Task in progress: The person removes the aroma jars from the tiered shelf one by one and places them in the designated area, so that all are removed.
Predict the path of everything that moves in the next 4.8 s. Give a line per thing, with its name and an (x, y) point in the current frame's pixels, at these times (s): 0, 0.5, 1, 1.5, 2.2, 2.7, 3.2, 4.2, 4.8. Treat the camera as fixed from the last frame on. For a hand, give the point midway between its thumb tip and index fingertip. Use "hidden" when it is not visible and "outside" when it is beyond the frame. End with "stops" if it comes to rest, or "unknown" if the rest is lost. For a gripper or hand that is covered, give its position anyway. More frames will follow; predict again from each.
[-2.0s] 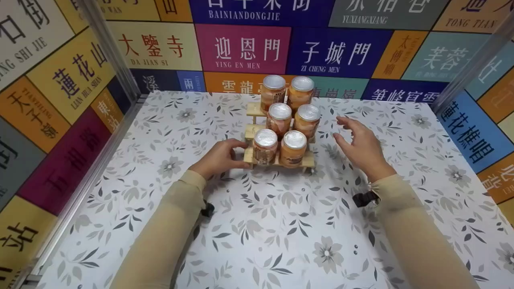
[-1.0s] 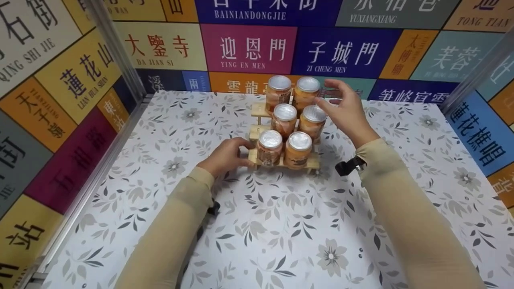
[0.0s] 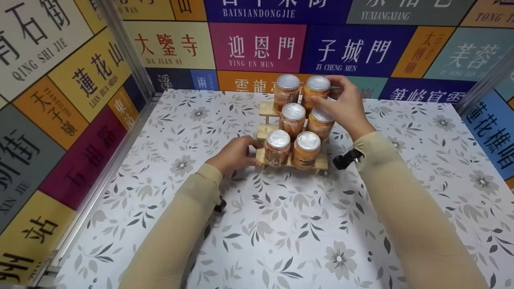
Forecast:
orange jar with silver lid: (316, 92) (328, 87) (349, 99) (353, 120) (346, 133) stops
right hand: (322, 84) (336, 80) (358, 89) (362, 111) (358, 124) (356, 121) (346, 99) (295, 83) (290, 84)

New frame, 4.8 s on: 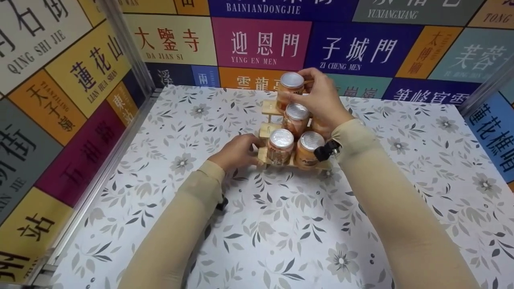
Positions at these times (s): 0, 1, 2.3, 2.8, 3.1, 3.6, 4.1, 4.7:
orange jar with silver lid: (290, 88) (328, 83) (391, 121) (383, 135) (380, 139) stops
right hand: (295, 82) (336, 73) (400, 110) (393, 124) (389, 128) (388, 128) (385, 118) (349, 117)

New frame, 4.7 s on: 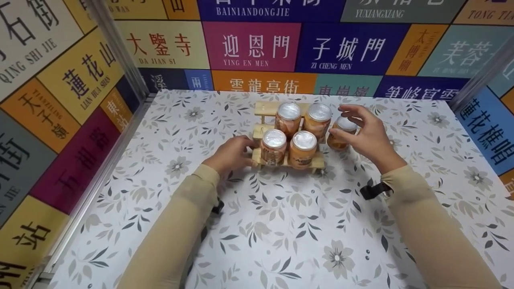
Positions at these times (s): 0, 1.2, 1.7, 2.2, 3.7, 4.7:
orange jar with silver lid: (316, 120) (320, 121) (336, 130) (365, 139) (398, 140) (398, 140)
right hand: (340, 116) (327, 113) (346, 121) (376, 130) (409, 129) (389, 120)

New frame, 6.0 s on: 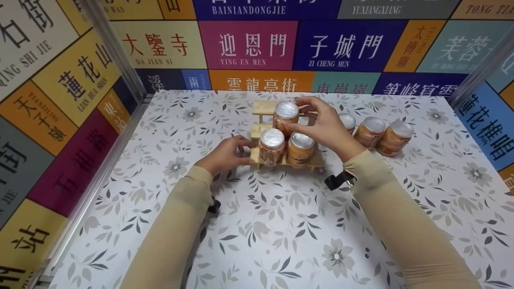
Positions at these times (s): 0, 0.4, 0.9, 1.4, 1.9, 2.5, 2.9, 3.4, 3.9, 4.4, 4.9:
orange jar with silver lid: (286, 117) (286, 117) (287, 117) (294, 111) (316, 108) (343, 128) (347, 142) (344, 148) stops
right hand: (296, 111) (292, 111) (292, 110) (302, 104) (325, 98) (352, 118) (356, 133) (353, 140) (352, 141) (352, 139) (332, 141)

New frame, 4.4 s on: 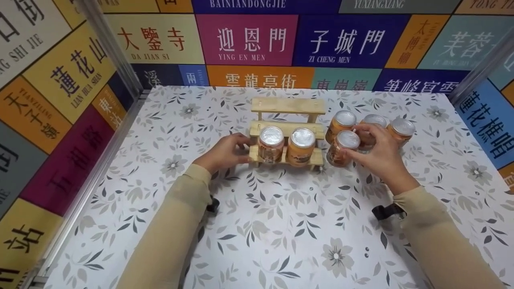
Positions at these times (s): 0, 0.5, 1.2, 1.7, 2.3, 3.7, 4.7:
orange jar with silver lid: (300, 146) (300, 146) (301, 147) (301, 147) (307, 152) (361, 163) (375, 155)
right hand: (353, 136) (332, 139) (309, 139) (308, 139) (316, 143) (371, 154) (386, 146)

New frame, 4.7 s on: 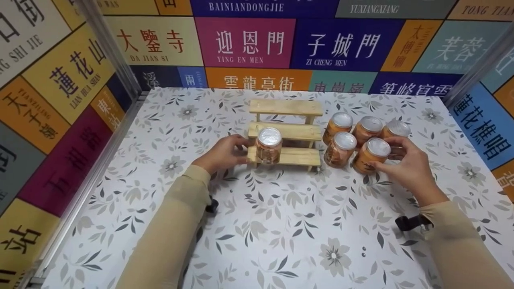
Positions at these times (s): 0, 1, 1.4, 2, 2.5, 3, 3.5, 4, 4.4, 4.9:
orange jar with silver lid: (269, 146) (269, 146) (269, 146) (269, 146) (269, 146) (269, 146) (276, 149) (298, 155) (318, 161) (337, 164)
right hand: (382, 147) (370, 138) (333, 141) (291, 141) (281, 138) (276, 138) (284, 142) (307, 147) (327, 153) (350, 156)

